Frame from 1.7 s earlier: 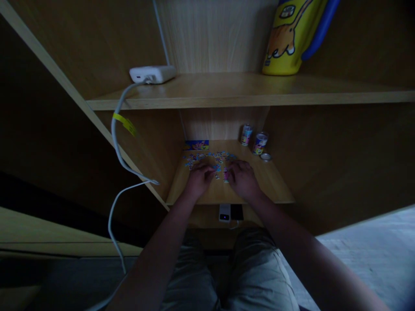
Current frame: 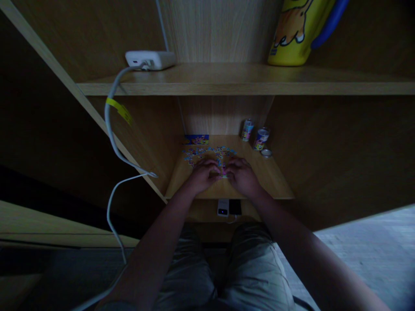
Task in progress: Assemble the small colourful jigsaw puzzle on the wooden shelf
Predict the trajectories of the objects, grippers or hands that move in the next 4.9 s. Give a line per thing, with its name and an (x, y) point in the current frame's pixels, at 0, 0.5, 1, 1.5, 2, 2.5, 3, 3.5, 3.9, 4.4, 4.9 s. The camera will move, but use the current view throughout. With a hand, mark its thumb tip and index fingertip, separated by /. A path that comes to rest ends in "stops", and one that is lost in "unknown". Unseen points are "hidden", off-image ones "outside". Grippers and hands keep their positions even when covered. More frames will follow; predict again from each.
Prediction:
left hand: (221, 177)/(220, 174) (222, 177)/(223, 176) (208, 168)/(214, 167) (216, 171)/(221, 170) (214, 170)/(216, 166) (219, 172)/(219, 165) (221, 174)/(222, 176) (220, 176)/(219, 180) (213, 167)/(206, 156) (206, 164)/(203, 162) (210, 168)/(209, 172)
right hand: (230, 172)/(224, 173) (230, 173)/(223, 173) (241, 167)/(237, 163) (238, 169)/(235, 160) (234, 169)/(231, 161) (233, 168)/(232, 161) (235, 167)/(236, 161) (234, 167)/(237, 172) stops

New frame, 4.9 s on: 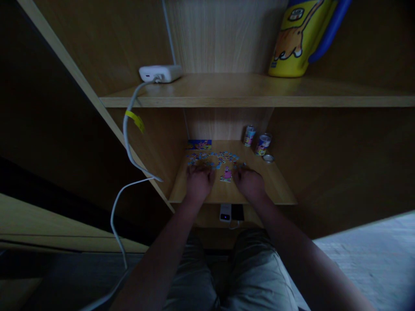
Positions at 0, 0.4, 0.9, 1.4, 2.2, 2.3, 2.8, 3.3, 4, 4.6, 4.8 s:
left hand: (213, 172)/(212, 176) (219, 178)/(219, 181) (219, 180)/(219, 178) (218, 178)/(219, 179) (217, 177)/(220, 177) (217, 177)/(221, 177) (219, 178)/(222, 178) (216, 177)/(223, 178) (209, 172)/(213, 171) (184, 171)/(184, 166) (187, 170)/(189, 165)
right hand: (236, 172)/(240, 177) (237, 172)/(239, 177) (236, 172)/(240, 177) (236, 172)/(239, 177) (228, 178)/(228, 180) (228, 178)/(228, 180) (228, 179)/(228, 181) (228, 178)/(227, 181) (235, 174)/(230, 172) (241, 172)/(241, 169) (240, 172)/(241, 170)

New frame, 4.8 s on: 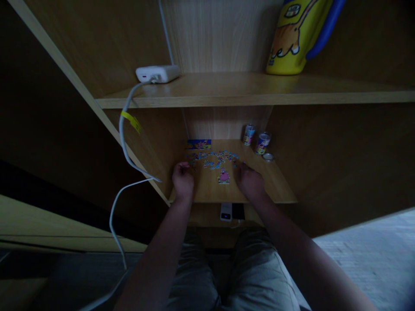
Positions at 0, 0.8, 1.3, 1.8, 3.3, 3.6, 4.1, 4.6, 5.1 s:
left hand: (186, 170)/(188, 165) (208, 171)/(205, 166) (191, 176)/(195, 168) (196, 175)/(201, 170) (222, 181)/(226, 180) (222, 182)/(225, 183) (224, 180)/(227, 178) (217, 183)/(227, 185) (217, 184)/(229, 185)
right hand: (240, 171)/(241, 169) (238, 170)/(240, 168) (239, 171)/(240, 169) (238, 170)/(239, 168) (231, 165)/(229, 167) (229, 169)/(228, 166) (230, 171)/(231, 168) (228, 168)/(226, 167) (224, 174)/(223, 176)

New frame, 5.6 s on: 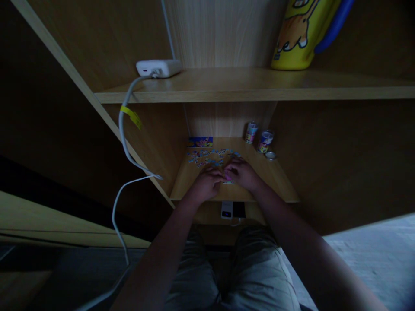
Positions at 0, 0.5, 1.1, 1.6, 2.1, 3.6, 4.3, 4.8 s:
left hand: (219, 182)/(230, 184) (217, 180)/(226, 176) (221, 183)/(230, 179) (212, 174)/(217, 175) (217, 177)/(220, 178) stops
right hand: (225, 171)/(226, 174) (242, 159)/(237, 159) (244, 163)/(238, 163) (249, 162)/(248, 161) (247, 163)/(246, 162) (238, 163)/(238, 162) (246, 163)/(248, 154) (254, 159)/(252, 155)

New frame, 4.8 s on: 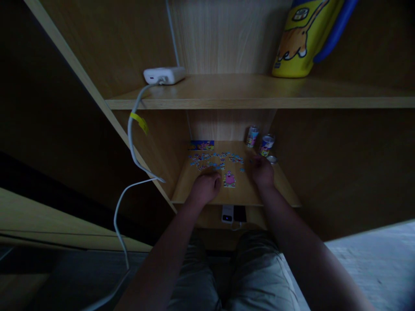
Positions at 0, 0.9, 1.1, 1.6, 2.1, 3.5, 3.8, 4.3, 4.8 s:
small blue puzzle piece: (242, 170) (240, 168) (240, 168) (238, 169) (234, 172) stops
left hand: (218, 180)/(220, 181) (218, 180)/(221, 181) (218, 180)/(220, 181) (218, 180)/(221, 181) (225, 182)/(229, 184) (213, 174)/(211, 175) (213, 175)/(210, 174) (214, 175)/(212, 171) (217, 177)/(214, 178)
right hand: (255, 162)/(253, 159) (241, 168)/(242, 168) (240, 170)/(241, 169) (240, 170)/(242, 170) (237, 171)/(234, 172) (245, 168)/(246, 168) (245, 170)/(246, 163) (242, 170)/(242, 168) (241, 168)/(242, 168)

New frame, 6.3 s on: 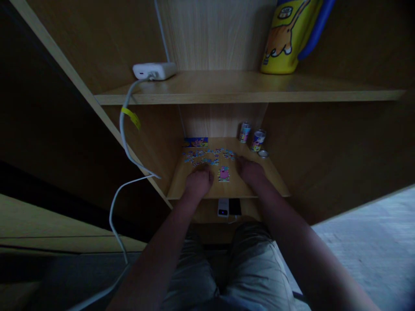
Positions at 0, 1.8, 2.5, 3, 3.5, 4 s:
right hand: (239, 165)/(239, 159) (240, 169)/(241, 170) stops

